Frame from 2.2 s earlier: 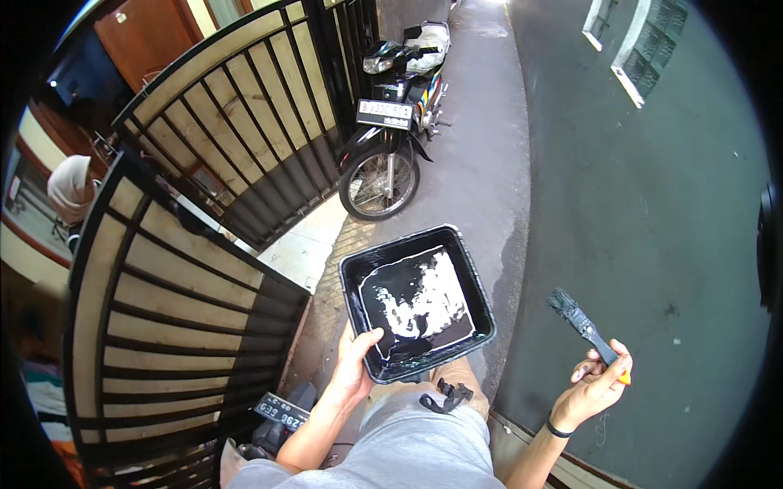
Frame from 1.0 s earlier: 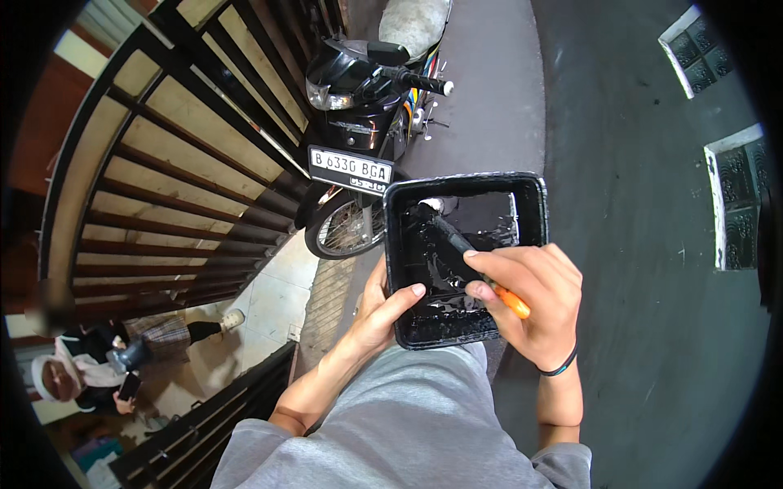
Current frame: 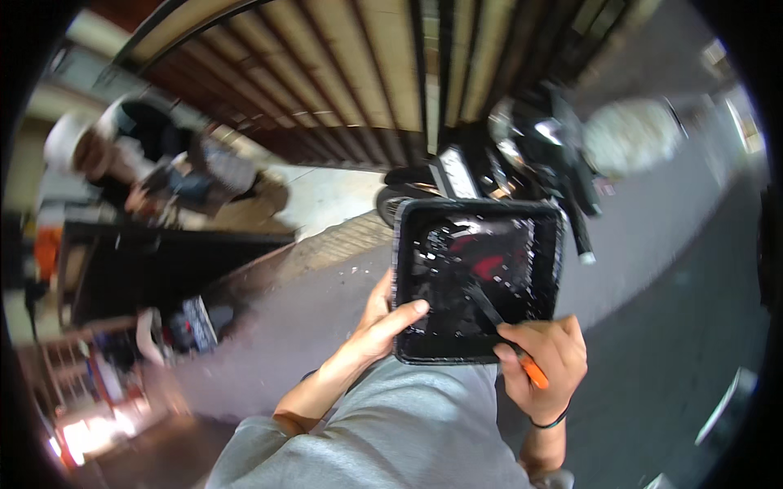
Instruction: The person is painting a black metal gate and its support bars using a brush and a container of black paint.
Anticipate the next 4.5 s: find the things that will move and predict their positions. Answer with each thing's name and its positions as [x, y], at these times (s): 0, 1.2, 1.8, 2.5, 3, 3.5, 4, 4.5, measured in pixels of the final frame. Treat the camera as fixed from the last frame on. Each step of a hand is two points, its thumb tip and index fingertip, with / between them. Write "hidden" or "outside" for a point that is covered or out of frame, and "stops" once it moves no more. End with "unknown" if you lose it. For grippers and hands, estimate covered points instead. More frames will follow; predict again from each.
black square paint tray: [477, 280] [382, 224] [334, 217] [227, 200] [160, 161] [128, 185] [111, 215] [100, 216]
paintbrush with orange-tipped handle: [502, 328] [437, 261] [392, 234] [239, 201] [163, 146] [131, 162] [112, 193] [99, 201]
left hand: [426, 307]/[424, 263] [349, 283]/[341, 254] [311, 275]/[317, 259] [205, 235]/[212, 229] [144, 180]/[150, 179] [113, 193]/[120, 196] [101, 217]/[108, 223] [96, 220]/[100, 222]
right hand: [497, 347]/[509, 333] [547, 337]/[541, 206] [498, 258]/[491, 242] [339, 207]/[357, 215] [244, 146]/[259, 145] [204, 164]/[211, 157] [203, 128]/[214, 121] [193, 125]/[202, 120]

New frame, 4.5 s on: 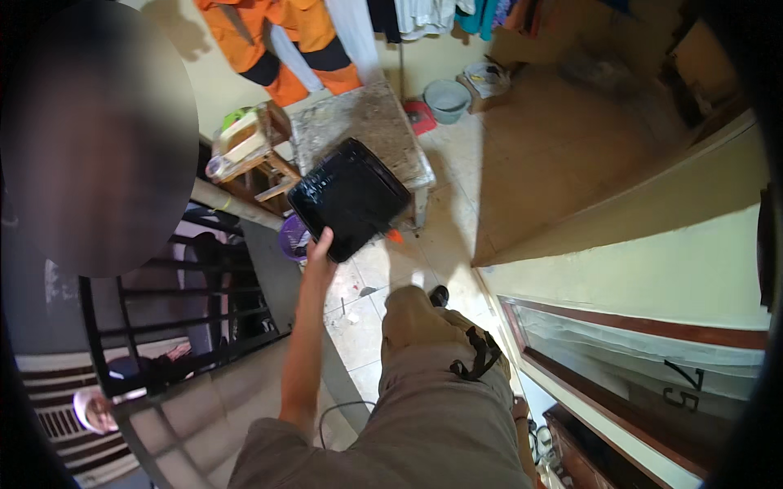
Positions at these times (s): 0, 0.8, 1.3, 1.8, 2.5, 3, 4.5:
black square paint tray: [349, 199] [355, 121] [361, 117] stops
paintbrush with orange-tipped handle: [379, 224] [364, 140] [372, 129] stops
left hand: [329, 228]/[331, 214] [338, 133]/[338, 134] [359, 98]/[350, 98] [587, 180]/[616, 273] [536, 155]/[583, 179] [405, 87]/[385, 80] [248, 291]/[262, 267]
right hand: [507, 394]/[510, 400] [462, 352]/[464, 366] [482, 317]/[480, 327] [604, 260]/[638, 257] [501, 205]/[547, 186] [384, 115]/[386, 94] [315, 263]/[308, 252]

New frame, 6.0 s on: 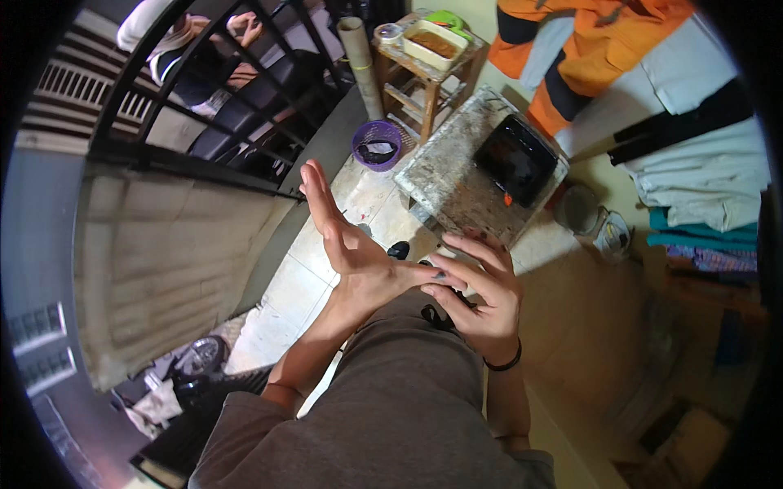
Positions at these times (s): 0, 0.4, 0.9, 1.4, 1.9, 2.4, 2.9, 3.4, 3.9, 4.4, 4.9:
left hand: [449, 275]/[328, 231] [474, 260]/[423, 158] [476, 261]/[457, 277] [442, 244]/[430, 269] [440, 243]/[418, 256] [526, 247]/[518, 230] [690, 297]/[716, 262] [697, 327]/[722, 315] [691, 323]/[710, 318] [643, 322]/[668, 335] [507, 367]/[482, 382]
right hand: [433, 289]/[439, 252] [508, 297]/[533, 277] [568, 303]/[570, 305] [570, 344]/[571, 346] [589, 350]/[585, 355] [639, 323]/[637, 324] [689, 305]/[695, 290] [692, 329]/[691, 323] [689, 326]/[681, 323] [636, 329]/[623, 327] [555, 235]/[548, 226]

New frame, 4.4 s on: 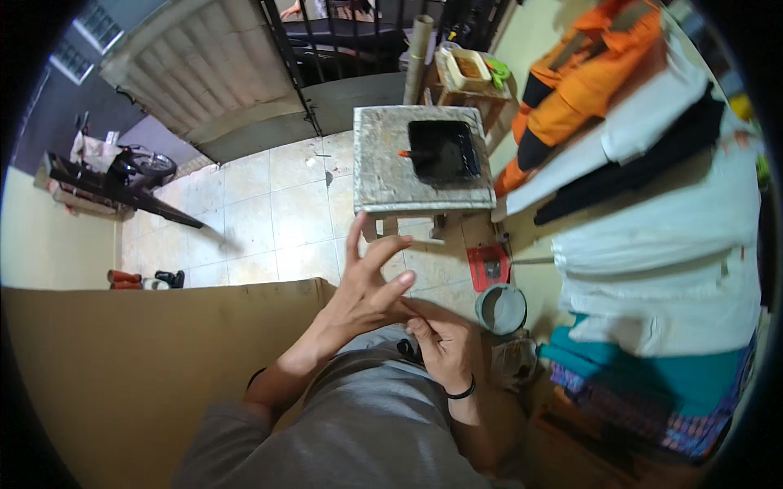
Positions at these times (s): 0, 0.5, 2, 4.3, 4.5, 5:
left hand: [428, 306]/[421, 272] [272, 213]/[246, 188] [254, 243]/[244, 236] [264, 228]/[253, 214] [265, 231]/[252, 217] [256, 215]/[238, 203]
right hand: [417, 317]/[407, 308] [437, 243]/[441, 243] [433, 255]/[445, 258] [433, 258]/[437, 259] [431, 264]/[435, 265] [440, 260]/[445, 264]

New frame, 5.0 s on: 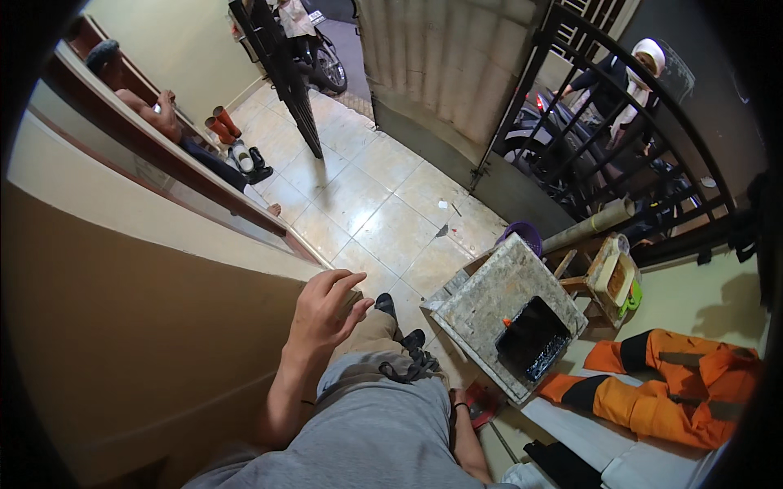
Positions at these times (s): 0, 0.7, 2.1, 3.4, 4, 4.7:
black metal gate leaf with beige panel: [443, 79] [443, 79] [433, 62] [412, 55] [418, 55] [403, 88]
left hand: [366, 299]/[362, 276] [339, 218]/[332, 201] [364, 144]/[352, 152] [384, 151]/[370, 159] [363, 50]/[348, 53] [335, 42]/[335, 49]
right hand: [450, 386]/[449, 389] [449, 325]/[449, 331] [388, 121]/[396, 119] [385, 102]/[383, 108] [379, 105]/[379, 113] [363, 128]/[360, 130]

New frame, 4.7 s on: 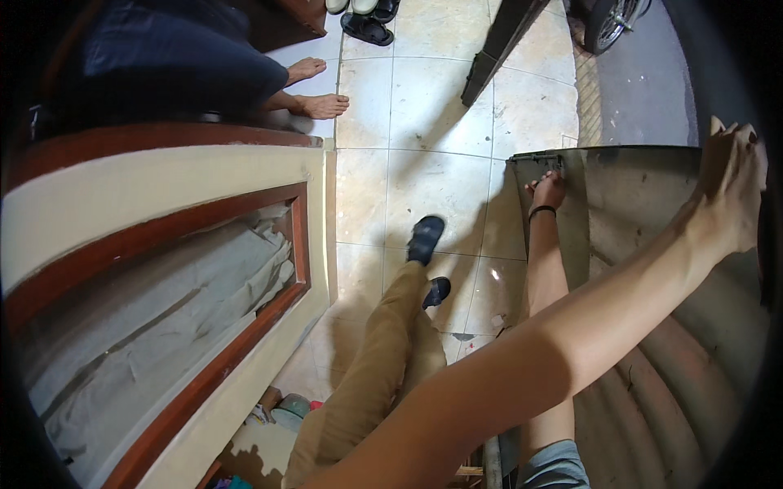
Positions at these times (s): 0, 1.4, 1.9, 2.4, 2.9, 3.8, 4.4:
black metal gate leaf with beige panel: [642, 336] [649, 438] [612, 472] [581, 475] outside [625, 405] [583, 487]
right hand: [551, 175]/[545, 170] [403, 471]/[404, 467] [387, 467]/[389, 463] outside outside [318, 488]/[317, 482] outside/[325, 488]

